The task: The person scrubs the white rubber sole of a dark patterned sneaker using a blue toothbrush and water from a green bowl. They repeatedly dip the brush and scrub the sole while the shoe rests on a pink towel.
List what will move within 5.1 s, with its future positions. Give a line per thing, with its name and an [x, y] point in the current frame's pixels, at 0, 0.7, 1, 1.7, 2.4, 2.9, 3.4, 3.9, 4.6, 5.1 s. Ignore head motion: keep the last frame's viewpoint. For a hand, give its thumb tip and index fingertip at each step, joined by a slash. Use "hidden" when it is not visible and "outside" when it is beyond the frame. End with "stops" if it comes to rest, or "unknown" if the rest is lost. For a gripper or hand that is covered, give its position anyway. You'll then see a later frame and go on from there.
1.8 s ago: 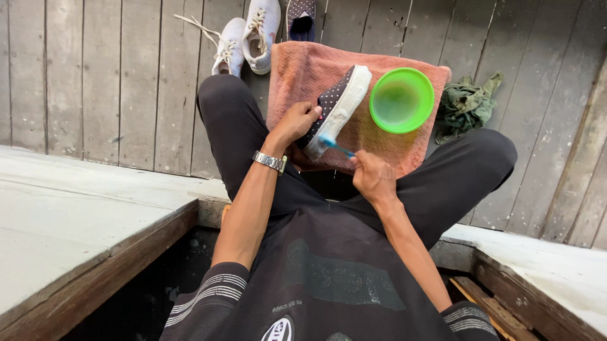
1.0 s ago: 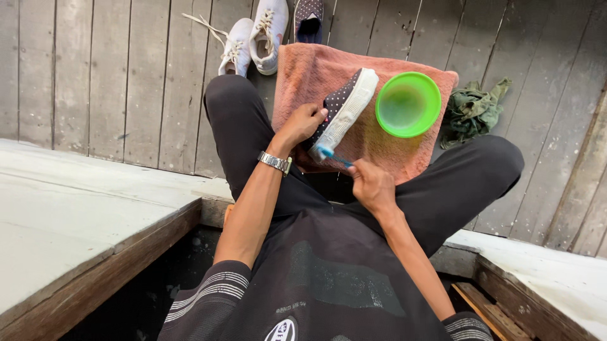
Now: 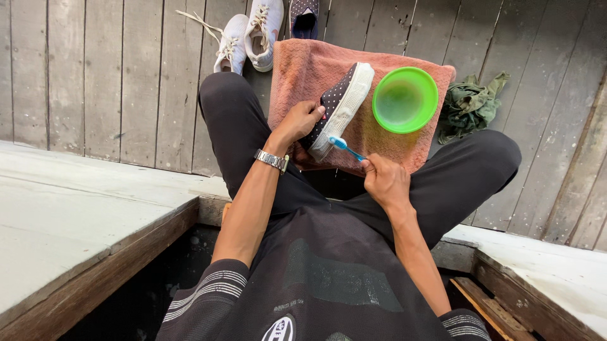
blue toothbrush: [353, 152] [349, 156] [343, 161] [345, 162] [333, 162] [353, 147] [343, 157] [349, 152] [353, 148] [350, 152]
left hand: [322, 109]/[319, 119] [323, 109]/[319, 119] [322, 109]/[319, 119] [322, 109]/[318, 119] [322, 109]/[318, 119] [324, 109]/[319, 119] [322, 109]/[318, 119] [323, 110]/[319, 119] [321, 134]/[321, 110] [313, 125]/[322, 105]
right hand: [364, 162]/[368, 165] [361, 163]/[364, 162] [355, 170]/[352, 171] [359, 169]/[358, 168] [345, 171]/[347, 172] [363, 158]/[362, 159] [352, 165]/[352, 165] [360, 160]/[361, 158] stops

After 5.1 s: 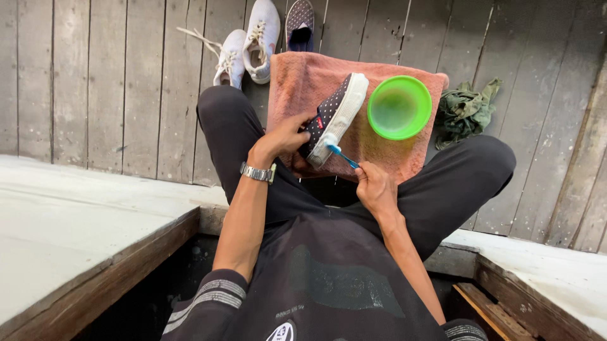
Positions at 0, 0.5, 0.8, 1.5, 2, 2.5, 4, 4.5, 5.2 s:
blue toothbrush: [347, 159] [347, 159] [341, 165] [347, 157] [336, 169] [345, 160] [353, 149] [351, 150] [346, 154]
left hand: [310, 133]/[318, 114] [318, 120]/[316, 119] [317, 120]/[316, 120] [318, 120]/[317, 122] [317, 118]/[316, 119] [318, 119]/[317, 122] [318, 120]/[316, 122] [320, 126]/[317, 122] [320, 127]/[318, 123]
right hand: [359, 168]/[359, 168] [358, 167]/[359, 165] [352, 171]/[354, 170] [359, 165]/[359, 165] [348, 174]/[350, 174] [356, 168]/[356, 168] [364, 156]/[365, 156] [360, 159]/[361, 157] [358, 161]/[358, 161]

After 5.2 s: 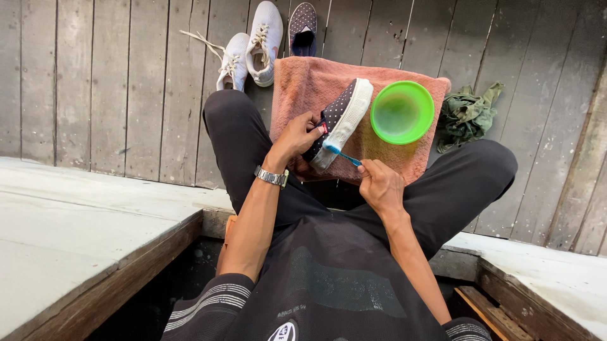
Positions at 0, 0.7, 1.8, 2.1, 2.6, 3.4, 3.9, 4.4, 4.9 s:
blue toothbrush: [349, 158] [368, 143] [361, 142] [362, 140] [375, 125] [371, 126] [374, 120] [383, 109] [376, 114]
right hand: [361, 166]/[361, 166] [380, 151]/[381, 149] [375, 149]/[373, 147] [378, 145]/[376, 143] [387, 133]/[386, 135] [385, 132]/[380, 136] [385, 128]/[384, 133] [394, 120]/[394, 124] [388, 123]/[387, 129]

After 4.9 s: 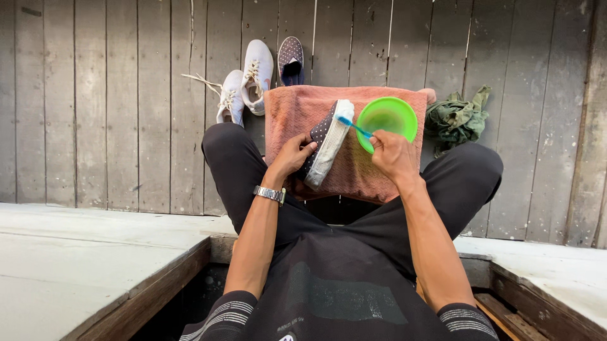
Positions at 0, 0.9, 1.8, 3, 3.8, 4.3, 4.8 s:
blue toothbrush: [360, 130] [368, 103] [368, 121] [365, 128] [363, 135] [357, 143] [356, 143]
right hand: [373, 137]/[373, 142] [382, 114]/[383, 119] [381, 130]/[379, 133] [377, 138]/[376, 140] [372, 144]/[372, 146] [366, 149]/[368, 153] [366, 152]/[366, 155]

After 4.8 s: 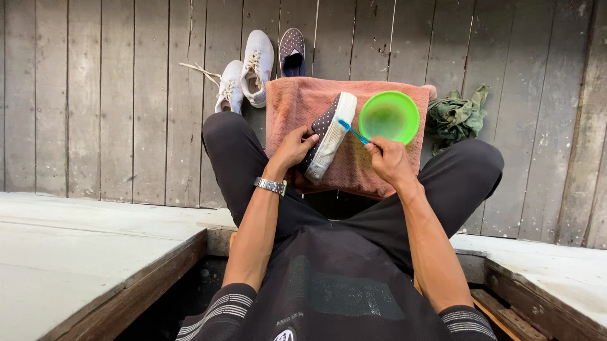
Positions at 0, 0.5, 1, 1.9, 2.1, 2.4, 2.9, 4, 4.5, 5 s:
blue toothbrush: [358, 135] [357, 129] [372, 135] [360, 112] [365, 121] [378, 122] [363, 120] [361, 128] [350, 146] [344, 162]
right hand: [367, 145]/[367, 148] [368, 140]/[368, 148] [384, 145]/[381, 159] [377, 126]/[372, 124] [383, 136]/[378, 134] [394, 137]/[391, 136] [378, 135]/[373, 129] [376, 143]/[372, 137] [367, 156]/[361, 150] [360, 171]/[357, 162]

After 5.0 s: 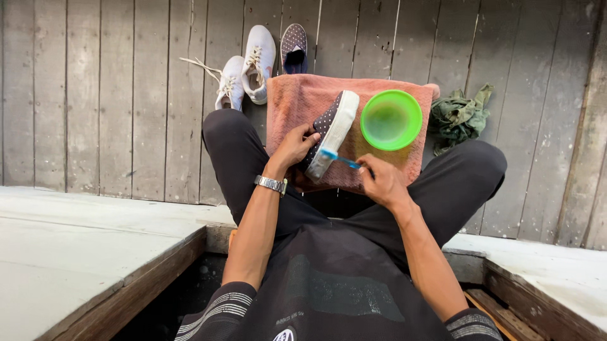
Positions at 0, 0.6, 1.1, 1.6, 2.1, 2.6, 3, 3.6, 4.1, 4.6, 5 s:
blue toothbrush: [345, 161] [339, 168] [337, 172] [332, 183] [329, 186] [338, 173] [334, 178] [341, 169] [356, 148] [346, 156] [349, 151]
right hand: [361, 170]/[358, 161] [356, 177]/[352, 170] [354, 181]/[350, 172] [348, 190]/[345, 180] [346, 192]/[342, 182] [353, 182]/[349, 173] [351, 186]/[348, 176] [356, 178]/[354, 168] [373, 160]/[369, 151] [365, 162]/[361, 153] [368, 158]/[364, 149]

